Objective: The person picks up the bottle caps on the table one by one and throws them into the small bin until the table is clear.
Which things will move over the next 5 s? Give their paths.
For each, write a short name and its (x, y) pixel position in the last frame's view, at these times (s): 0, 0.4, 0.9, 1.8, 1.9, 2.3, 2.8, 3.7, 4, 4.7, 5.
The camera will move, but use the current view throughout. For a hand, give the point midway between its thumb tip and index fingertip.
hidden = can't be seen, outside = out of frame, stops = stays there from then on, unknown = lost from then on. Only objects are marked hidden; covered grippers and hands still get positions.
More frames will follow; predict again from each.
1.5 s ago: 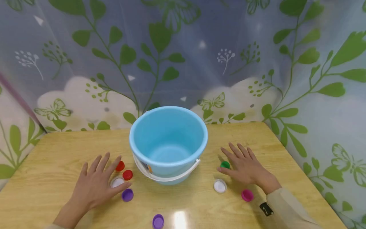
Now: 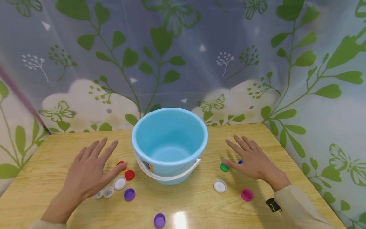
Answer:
left hand: (125, 153) (123, 141) (131, 129) (143, 121) (142, 123) (142, 127) stops

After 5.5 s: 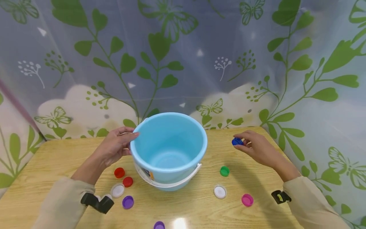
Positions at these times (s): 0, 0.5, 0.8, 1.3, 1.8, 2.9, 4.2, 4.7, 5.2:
blue bottle cap: (237, 142) (218, 122) (198, 118) (173, 125) (174, 136) (179, 146) (179, 155) stops
right hand: (232, 141) (214, 122) (195, 119) (173, 126) (172, 137) (178, 148) (171, 131) (189, 120) (214, 131)

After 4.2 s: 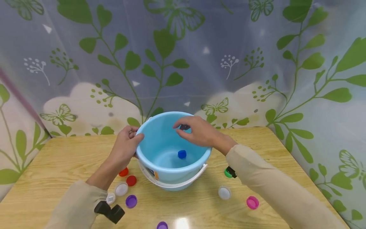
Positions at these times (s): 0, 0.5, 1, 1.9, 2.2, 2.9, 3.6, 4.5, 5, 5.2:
green bottle cap: (228, 173) (228, 173) (228, 173) (228, 173) (228, 173) (231, 171) (229, 172) (228, 136) (208, 122) (199, 121)
right hand: (176, 130) (194, 119) (220, 131) (226, 165) (225, 168) (226, 170) (225, 170) (224, 135) (206, 122) (198, 121)

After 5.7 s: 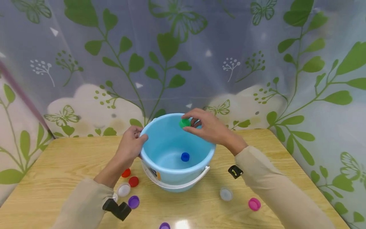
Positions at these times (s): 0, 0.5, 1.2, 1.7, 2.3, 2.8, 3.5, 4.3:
green bottle cap: (185, 123) (181, 130) (181, 135) (178, 158) stops
right hand: (183, 125) (179, 132) (179, 137) (178, 137) (181, 127) (199, 119) (245, 151) (244, 197)

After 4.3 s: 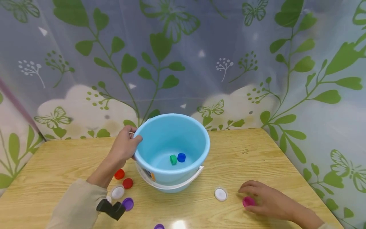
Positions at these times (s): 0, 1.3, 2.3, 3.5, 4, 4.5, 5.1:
pink bottle cap: (249, 202) (246, 189) (196, 127) (178, 132) (177, 132) (156, 160) (156, 160)
right hand: (239, 196) (239, 188) (193, 128) (175, 133) (175, 132) (176, 127) (204, 124)

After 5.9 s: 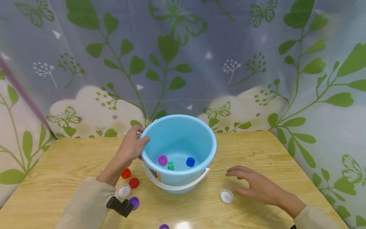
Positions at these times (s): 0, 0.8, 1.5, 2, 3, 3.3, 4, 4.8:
white bottle cap: (226, 197) (227, 196) (227, 197) (232, 165) (192, 126) (182, 129) (182, 136) (173, 164)
right hand: (226, 177) (221, 196) (220, 196) (226, 164) (189, 127) (180, 129) (179, 137) (180, 133)

